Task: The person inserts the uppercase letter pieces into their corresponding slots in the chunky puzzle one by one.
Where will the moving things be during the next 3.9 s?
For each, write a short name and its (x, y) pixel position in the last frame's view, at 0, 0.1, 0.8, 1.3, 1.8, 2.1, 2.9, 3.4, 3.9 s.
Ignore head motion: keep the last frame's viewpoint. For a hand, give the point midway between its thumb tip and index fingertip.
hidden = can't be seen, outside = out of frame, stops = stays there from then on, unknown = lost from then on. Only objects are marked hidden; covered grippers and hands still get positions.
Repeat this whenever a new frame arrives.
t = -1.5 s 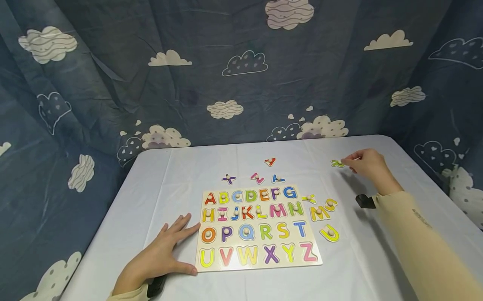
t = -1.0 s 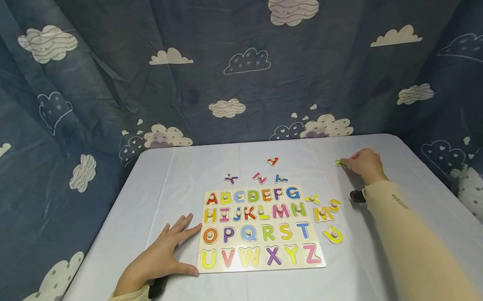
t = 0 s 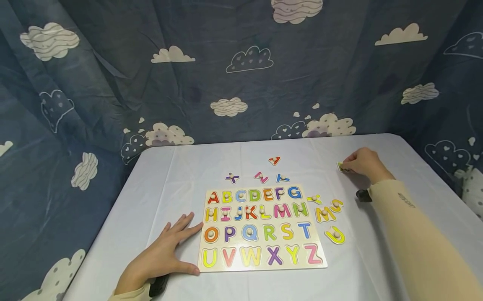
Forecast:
green letter R piece: (343, 167) (343, 167) (335, 175) (318, 196) (293, 219) (279, 227) (269, 233) stops
right hand: (350, 167) (350, 167) (341, 174) (324, 196) (301, 218) (287, 225) (276, 231) (278, 230) (324, 205)

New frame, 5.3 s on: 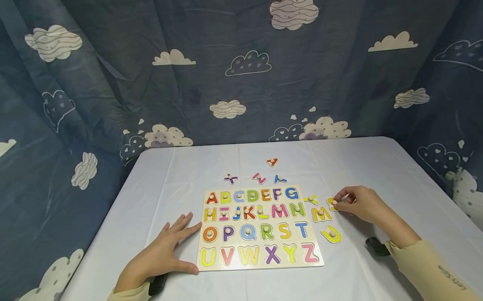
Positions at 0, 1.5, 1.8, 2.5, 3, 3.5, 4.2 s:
yellow letter S piece: (332, 204) (322, 208) (309, 217) (286, 231) stops
right hand: (339, 205) (327, 209) (316, 218) (294, 230) (292, 231) (294, 218) (292, 177)

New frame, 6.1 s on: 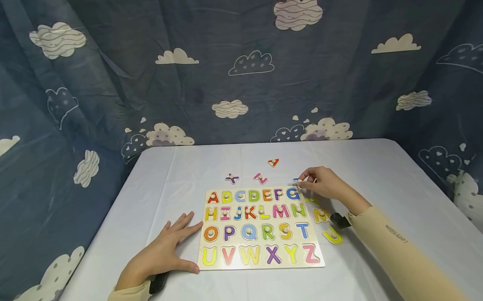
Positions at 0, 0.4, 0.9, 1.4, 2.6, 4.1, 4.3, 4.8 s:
blue letter T piece: (299, 181) (306, 194) (307, 214) (303, 228) stops
yellow letter U piece: (332, 236) (332, 236) (332, 236) (332, 236) (332, 236) (334, 236) (333, 233) (302, 225)
right hand: (306, 183) (312, 197) (314, 217) (310, 228) (319, 224) (340, 238) (338, 234) (308, 228)

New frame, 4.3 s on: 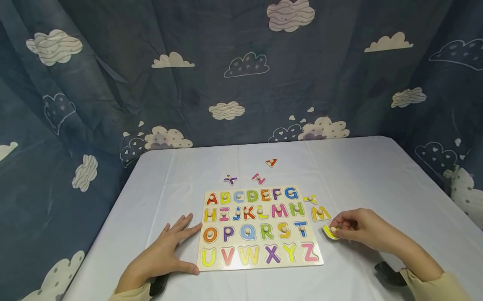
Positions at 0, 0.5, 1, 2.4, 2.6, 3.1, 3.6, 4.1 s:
yellow letter U piece: (331, 231) (300, 224) (262, 231) (209, 256) stops
right hand: (336, 232) (307, 226) (270, 231) (217, 256) (215, 257) (216, 258) (242, 198) (273, 161)

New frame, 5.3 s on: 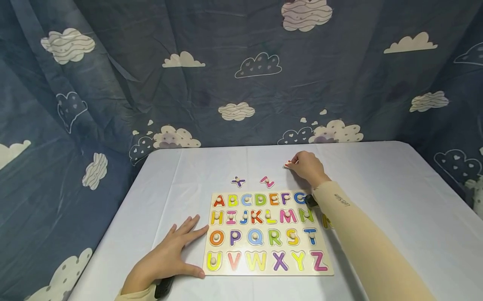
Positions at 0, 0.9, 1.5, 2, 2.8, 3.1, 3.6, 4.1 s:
red letter V piece: (289, 164) (289, 167) (289, 168) (296, 174) (293, 190) (284, 202) (266, 230) (242, 255)
right hand: (297, 166) (296, 167) (296, 167) (303, 172) (301, 189) (293, 201) (275, 229) (251, 251)

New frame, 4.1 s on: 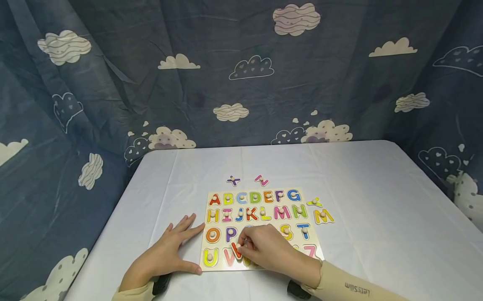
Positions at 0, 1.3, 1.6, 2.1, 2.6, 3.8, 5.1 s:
red letter V piece: (238, 250) (230, 256) stops
yellow-orange letter W piece: (323, 217) (323, 217) (323, 217) (322, 218) (324, 219) (329, 216) (289, 236)
right hand: (247, 246) (258, 234) (297, 214) (324, 214) (331, 217) (337, 219) (297, 238)

